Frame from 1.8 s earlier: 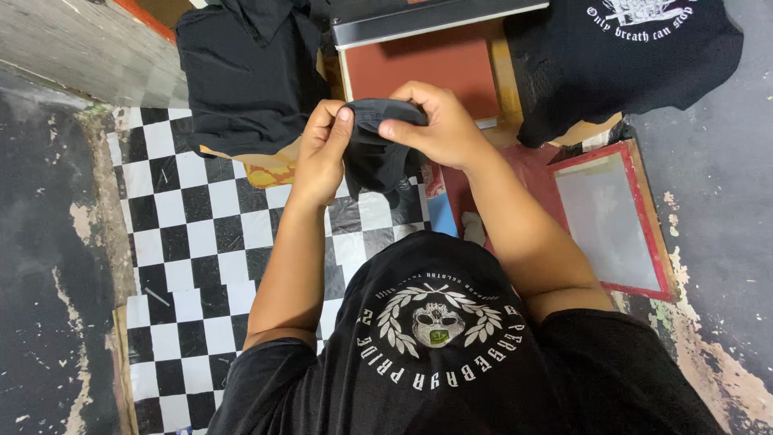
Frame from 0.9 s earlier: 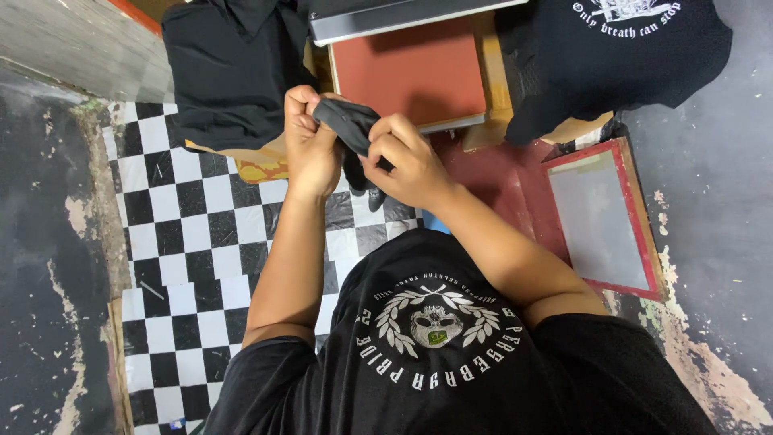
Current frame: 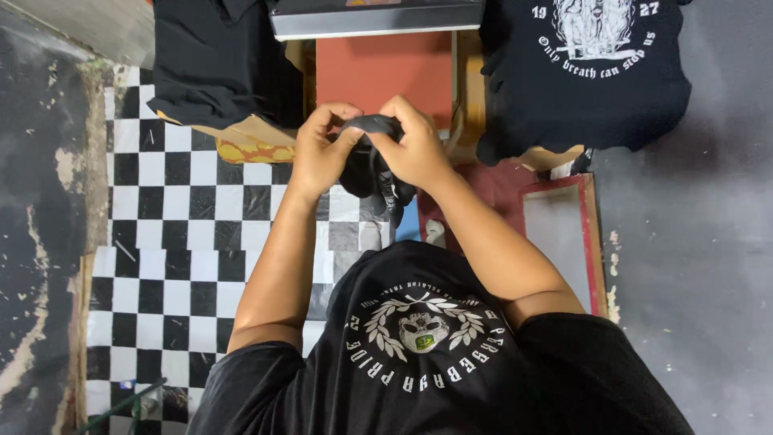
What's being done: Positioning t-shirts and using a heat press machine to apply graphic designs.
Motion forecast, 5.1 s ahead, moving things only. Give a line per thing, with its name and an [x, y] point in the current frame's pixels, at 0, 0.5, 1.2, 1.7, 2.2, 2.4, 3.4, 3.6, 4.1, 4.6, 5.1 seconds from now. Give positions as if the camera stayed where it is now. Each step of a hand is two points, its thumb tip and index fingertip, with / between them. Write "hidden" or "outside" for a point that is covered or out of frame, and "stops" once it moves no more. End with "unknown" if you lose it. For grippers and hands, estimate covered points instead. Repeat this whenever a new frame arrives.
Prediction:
black Ramones t-shirt: [372, 167] [395, 170] [439, 142] [412, 150] [405, 138] [408, 144] [375, 146] [374, 152] [383, 162] [378, 171] [391, 113]
left hand: [359, 129]/[354, 114] [366, 134]/[363, 125] [385, 161]/[386, 147] [322, 131]/[312, 127] [316, 89]/[314, 110] [318, 95]/[313, 120] [284, 106]/[271, 108] [287, 126]/[266, 131] [291, 155]/[285, 152] [291, 172]/[286, 171] [346, 96]/[319, 54]
right hand: [367, 129]/[381, 125] [400, 146]/[406, 142] [476, 81]/[475, 86] [497, 78]/[501, 83] [499, 81]/[505, 96] [503, 91]/[508, 105] [445, 112]/[464, 104] [465, 146]/[472, 126] [471, 142]/[471, 134] [469, 166]/[470, 162] [440, 79]/[461, 42]

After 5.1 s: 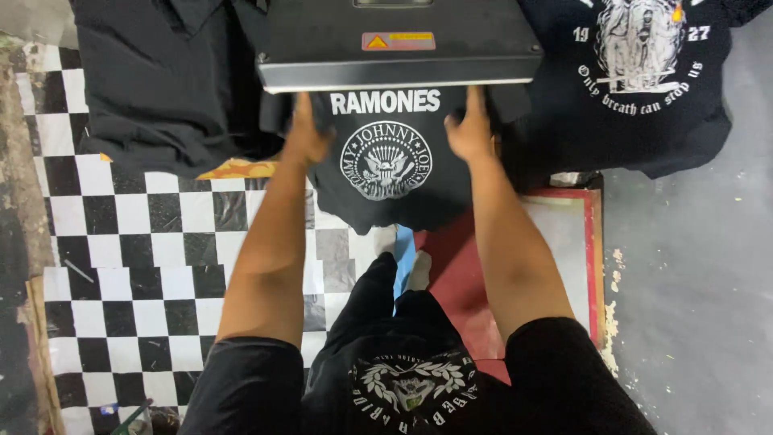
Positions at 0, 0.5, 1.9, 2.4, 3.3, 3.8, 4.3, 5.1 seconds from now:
black Ramones t-shirt: [386, 155] [375, 96] [389, 75] [377, 124] [352, 1] [359, 22] [349, 40] [359, 77]
left hand: [333, 128]/[299, 78] [315, 157]/[305, 163] [313, 157]/[302, 159] [295, 161]/[298, 158] [295, 83]/[273, 69] [310, 133]/[300, 138] [304, 163]/[290, 168] [317, 177]/[309, 179]
right hand: [446, 117]/[476, 77] [442, 154]/[456, 152] [450, 154]/[458, 152] [454, 170]/[457, 173] [450, 79]/[462, 49] [448, 133]/[457, 131] [439, 160]/[455, 143] [439, 179]/[441, 179]

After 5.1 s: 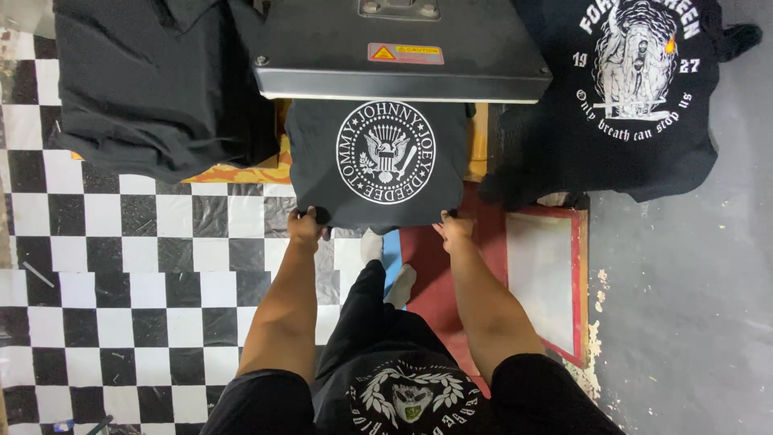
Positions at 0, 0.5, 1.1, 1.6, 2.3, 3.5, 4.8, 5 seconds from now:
heat press lid with lever handle: [403, 39] [403, 39] [403, 39] [403, 39] [403, 39] [371, 21] [378, 65] [379, 69]
left hand: [315, 204]/[306, 203] [317, 182]/[297, 173] [334, 209]/[318, 184] [399, 198]/[399, 169] unknown
right hand: [441, 210]/[443, 208] [443, 183]/[459, 183] [442, 198]/[454, 168] [436, 169]/[436, 158] unknown

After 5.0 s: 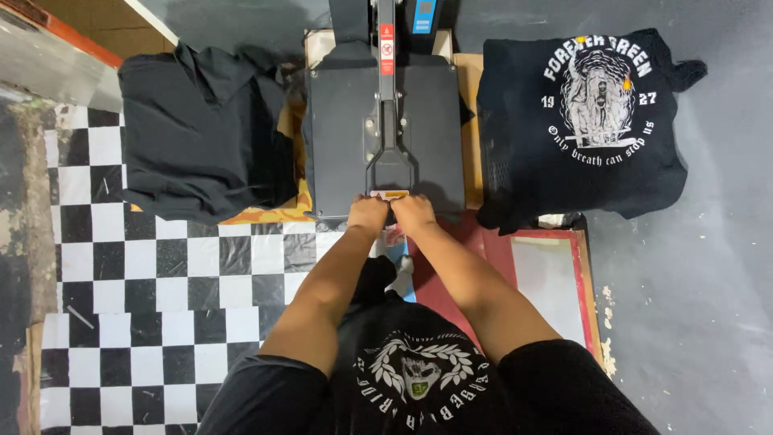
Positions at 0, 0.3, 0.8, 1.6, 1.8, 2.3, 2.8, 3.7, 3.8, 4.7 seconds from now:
left hand: [378, 213]/[380, 213] [378, 212]/[381, 212] [377, 214]/[381, 214] [377, 213]/[381, 213] [377, 213]/[380, 212] [378, 212]/[381, 213] [378, 215]/[383, 210] [384, 213]/[381, 201] [382, 210]/[380, 199] [359, 58]/[354, 19]
right hand: [400, 212]/[400, 214] [403, 211]/[400, 213] [402, 213]/[399, 215] [401, 212]/[398, 213] [401, 214]/[398, 214] [400, 215]/[398, 216] [400, 212]/[396, 211] [400, 210]/[394, 201] [398, 208]/[394, 200] [394, 61]/[394, 28]

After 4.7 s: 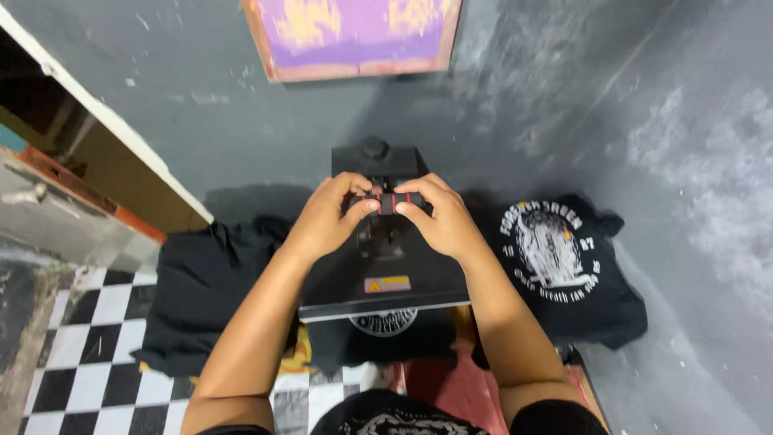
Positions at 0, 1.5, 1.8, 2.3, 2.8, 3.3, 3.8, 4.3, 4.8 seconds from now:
black Ramones t-shirt: [384, 331] [384, 331] [384, 331] [352, 249] [360, 263] [360, 255] [359, 266] [356, 259] [358, 269]
heat press lid with lever handle: [384, 260] [360, 218] stops
left hand: [377, 208]/[374, 188] [346, 331]/[344, 329] [354, 352]/[348, 337] [313, 320]/[297, 308] [306, 326]/[302, 331] [355, 336]/[350, 312] [321, 364]/[308, 335] [313, 325]/[306, 301] [313, 343]/[318, 314]
right hand: [398, 209]/[398, 192] [416, 305]/[415, 291] [408, 340]/[407, 321] [412, 313]/[428, 299] [421, 316]/[427, 320] [370, 337]/[373, 312] [415, 357]/[423, 330] [417, 313]/[421, 295] [424, 329]/[420, 303]

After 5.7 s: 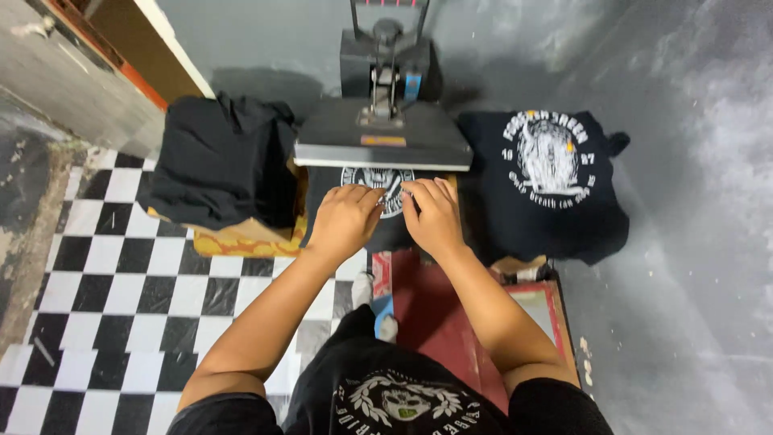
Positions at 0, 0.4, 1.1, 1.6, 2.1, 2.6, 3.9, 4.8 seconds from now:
heat press lid with lever handle: [383, 129] [383, 129] [363, 130] [365, 135] [358, 156] [370, 187] [373, 201] [374, 203]
left hand: [379, 208]/[382, 191] [369, 78]/[368, 34] [362, 28]/outside [361, 37]/outside [346, 129]/[350, 90] [352, 259]/[363, 235] [363, 262]/[366, 261] [363, 264]/[367, 262]
right hand: [404, 195]/[404, 186] [394, 74]/[396, 40] [384, 32]/outside [383, 39]/[377, 0] [373, 129]/[365, 91] [386, 253]/[377, 238] [382, 260]/[378, 261] [381, 262]/[379, 262]

